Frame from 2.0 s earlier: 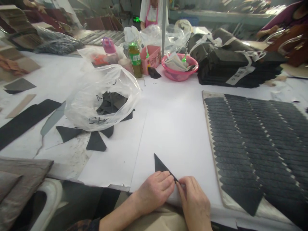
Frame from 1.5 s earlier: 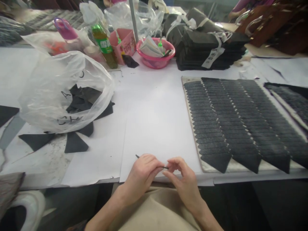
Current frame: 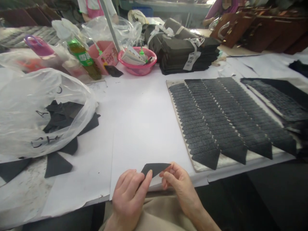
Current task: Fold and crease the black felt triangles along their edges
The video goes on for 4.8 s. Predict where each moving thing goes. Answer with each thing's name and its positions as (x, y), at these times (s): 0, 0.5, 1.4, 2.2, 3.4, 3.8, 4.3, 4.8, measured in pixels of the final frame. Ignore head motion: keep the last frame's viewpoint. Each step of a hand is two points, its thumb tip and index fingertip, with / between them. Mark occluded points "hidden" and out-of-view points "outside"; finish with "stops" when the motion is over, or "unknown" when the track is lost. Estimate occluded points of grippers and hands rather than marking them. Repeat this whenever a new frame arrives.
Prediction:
black felt triangle: (154, 169) (152, 171) (163, 182) (161, 184) (159, 181) (158, 179) (160, 183) (161, 184)
left hand: (143, 179)/(151, 175) (143, 180)/(152, 178) (153, 171)/(155, 167) (153, 168)/(153, 172) (152, 168)/(153, 170) (153, 167)/(153, 172) stops
right hand: (163, 170)/(164, 171) (164, 167)/(164, 170) (160, 166)/(163, 169) (154, 170)/(157, 173) (155, 169)/(156, 172) (155, 169)/(156, 174) (156, 167)/(156, 172) (156, 166)/(157, 173)

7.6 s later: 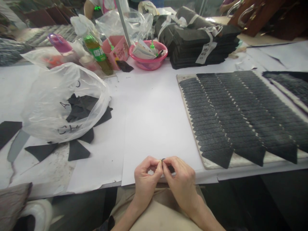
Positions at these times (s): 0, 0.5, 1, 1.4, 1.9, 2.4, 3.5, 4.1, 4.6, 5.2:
black felt triangle: (168, 167) (167, 167) (168, 168) (169, 169) (168, 169) (165, 166) (168, 173) (168, 175) stops
left hand: (161, 163)/(162, 168) (161, 164)/(163, 168) (161, 165)/(162, 171) (161, 165)/(162, 170) (162, 164)/(161, 168) (163, 163)/(162, 168) (164, 164)/(164, 162) (163, 163)/(164, 166) (163, 163)/(162, 167) (162, 160)/(162, 163)

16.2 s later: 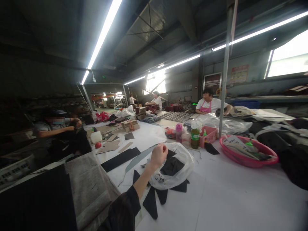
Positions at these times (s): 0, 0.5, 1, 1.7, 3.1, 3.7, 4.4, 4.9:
black felt triangle: (170, 154) (209, 219) outside hidden outside outside outside outside
left hand: (166, 149)/(167, 152) (199, 204)/(192, 204) outside outside outside outside outside outside

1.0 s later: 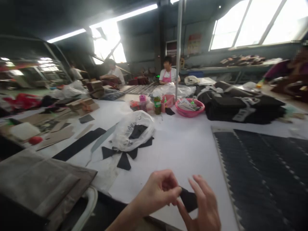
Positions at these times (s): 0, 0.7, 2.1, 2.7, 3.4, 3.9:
black felt triangle: (188, 200) (193, 227) (179, 217) (173, 211) stops
left hand: (183, 191)/(178, 192) (190, 202)/(190, 203) (185, 218)/(185, 222) outside outside/(189, 230) outside/(189, 229)
right hand: (182, 198)/(193, 182) (187, 200)/(177, 208) outside outside outside outside

